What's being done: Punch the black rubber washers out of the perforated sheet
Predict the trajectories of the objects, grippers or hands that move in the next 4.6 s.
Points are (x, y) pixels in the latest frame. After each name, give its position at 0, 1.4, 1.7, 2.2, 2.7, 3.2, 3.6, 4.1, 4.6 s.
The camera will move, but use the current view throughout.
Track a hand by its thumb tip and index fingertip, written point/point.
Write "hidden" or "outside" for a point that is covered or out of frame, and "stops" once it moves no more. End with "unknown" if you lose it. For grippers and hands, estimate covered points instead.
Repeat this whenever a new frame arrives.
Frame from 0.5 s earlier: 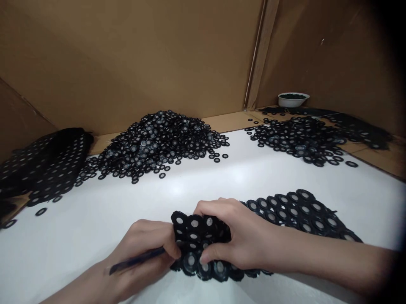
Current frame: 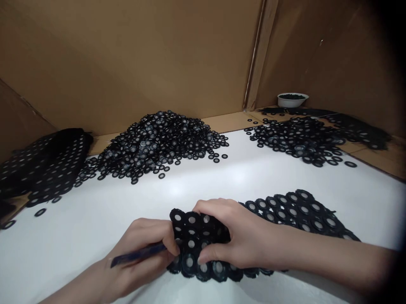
blue craft knife: (142, 253) (141, 258) (140, 258) (141, 260) (141, 264) (143, 255) (143, 254) stops
left hand: (171, 249)/(168, 261) (172, 253)/(159, 267) (173, 257)/(160, 269) (173, 261)/(162, 272) (169, 261)/(161, 275) (172, 250)/(161, 266) stops
right hand: (201, 265)/(202, 234) (203, 260)/(203, 239) (204, 259)/(198, 242) (204, 259)/(195, 242) (203, 260)/(195, 239) (199, 269)/(196, 231) (201, 267)/(196, 233) (199, 265)/(199, 234) (198, 264)/(206, 237)

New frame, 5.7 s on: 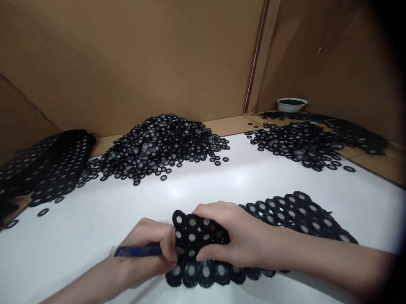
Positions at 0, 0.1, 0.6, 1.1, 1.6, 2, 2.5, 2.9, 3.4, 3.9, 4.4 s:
blue craft knife: (145, 251) (145, 251) (129, 239) (137, 260) (142, 261) (143, 256) (129, 253) (137, 264) (142, 263) (145, 261) (147, 261)
left hand: (175, 255)/(164, 266) (176, 257)/(163, 266) (162, 245)/(150, 253) (168, 245)/(158, 265) (174, 249)/(162, 266) (172, 248)/(161, 267) (167, 245)/(149, 262) (173, 243)/(163, 266) (172, 243)/(163, 265) (174, 246)/(162, 261) (177, 248)/(165, 264)
right hand: (199, 263)/(201, 235) (199, 262)/(197, 232) (195, 247)/(196, 226) (195, 243)/(197, 234) (198, 242)/(198, 238) (197, 242)/(195, 234) (197, 234)/(196, 233) (197, 235)/(196, 233) (198, 234)/(197, 235) stops

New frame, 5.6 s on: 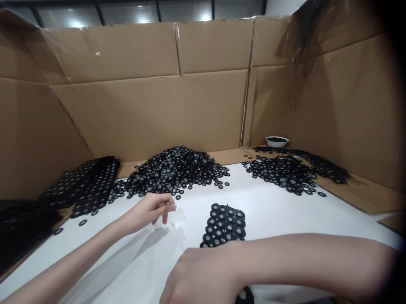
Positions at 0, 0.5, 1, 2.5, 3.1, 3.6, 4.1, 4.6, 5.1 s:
black perforated rubber washer sheet: (223, 253) (220, 261) (222, 258) (208, 206) (206, 257) (208, 254) (209, 254) stops
blue craft knife: (166, 203) (129, 202) (126, 203) (121, 214) stops
left hand: (177, 205)/(174, 214) (131, 207)/(122, 218) (128, 208)/(113, 219) (252, 286)/(238, 218) (196, 208)/(197, 203) (196, 211)/(200, 201) (197, 212)/(201, 206) (198, 211)/(202, 207) (199, 206)/(202, 209)
right hand: outside (217, 228)/(215, 216) (230, 227)/(227, 211) (207, 210)/(205, 203) (201, 216)/(201, 205) (202, 214)/(199, 208) (201, 217)/(200, 214) (201, 217)/(202, 217) (200, 214)/(204, 214)

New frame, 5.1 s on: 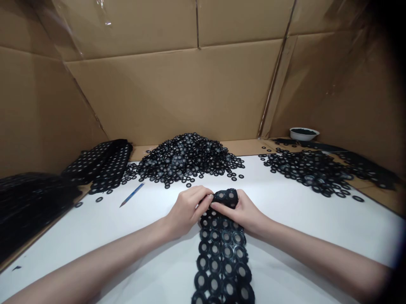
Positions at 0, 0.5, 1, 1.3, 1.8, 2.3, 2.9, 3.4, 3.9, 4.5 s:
black perforated rubber washer sheet: (223, 249) (221, 248) (222, 248) (223, 249) (225, 249) (228, 247) (228, 247) (228, 244) stops
left hand: (211, 197)/(214, 200) (209, 194)/(213, 192) (209, 198)/(212, 201) (209, 195)/(208, 206) (209, 194)/(208, 206) (212, 199)/(214, 199) (211, 193)/(215, 200) (208, 174)/(211, 182) (212, 169)/(219, 170) (224, 187)/(229, 190)
right hand: (212, 205)/(215, 206) (212, 203)/(209, 199) (209, 208)/(212, 211) (209, 207)/(209, 206) (210, 205)/(212, 207) (213, 206)/(215, 206) (212, 208)/(212, 206) (213, 200)/(212, 188) (217, 199)/(214, 189) (218, 199)/(214, 197)

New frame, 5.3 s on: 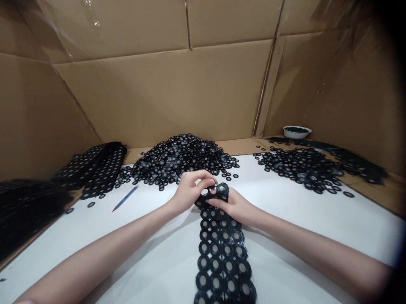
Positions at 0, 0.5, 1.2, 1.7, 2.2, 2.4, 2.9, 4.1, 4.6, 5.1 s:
black perforated rubber washer sheet: (223, 244) (224, 243) (226, 244) (229, 243) (230, 243) (232, 240) (243, 229) (245, 241) (250, 235) (249, 237)
left hand: (213, 179)/(217, 185) (214, 164)/(220, 165) (231, 183)/(236, 182) (230, 176)/(236, 185) (233, 180)/(236, 185) (235, 172)/(237, 178) (275, 141)/(274, 141) (249, 175)/(244, 187) (248, 150)/(252, 157) (249, 162)/(248, 169)
right hand: (208, 200)/(205, 196) (210, 197)/(206, 194) (214, 194)/(210, 191) (213, 197)/(209, 186) (215, 196)/(209, 183) (222, 193)/(215, 184) (235, 187)/(228, 180) (232, 193)/(222, 185) (241, 187)/(231, 177) (238, 188)/(226, 180)

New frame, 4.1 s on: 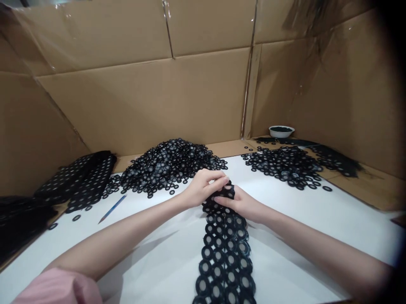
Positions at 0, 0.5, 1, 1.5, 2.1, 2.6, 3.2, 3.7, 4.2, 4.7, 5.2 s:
black perforated rubber washer sheet: (226, 244) (232, 238) (230, 240) (230, 241) (229, 240) (229, 242) stops
left hand: (228, 178)/(226, 190) (227, 154)/(233, 160) (228, 165)/(229, 172) (203, 172)/(210, 167) (211, 191)/(216, 183) (218, 197)/(219, 189) (219, 194)/(218, 187) (218, 182)/(217, 191) (219, 190)/(218, 193) (219, 192)/(217, 193) (220, 186)/(216, 194)
right hand: (214, 197)/(206, 189) (223, 190)/(215, 181) (219, 191)/(210, 184) (221, 189)/(213, 183) (217, 198)/(215, 187) (213, 203)/(215, 197) (212, 199)/(215, 194) (212, 202)/(218, 199) (211, 198)/(216, 194) (212, 197)/(221, 198) (215, 194)/(225, 195)

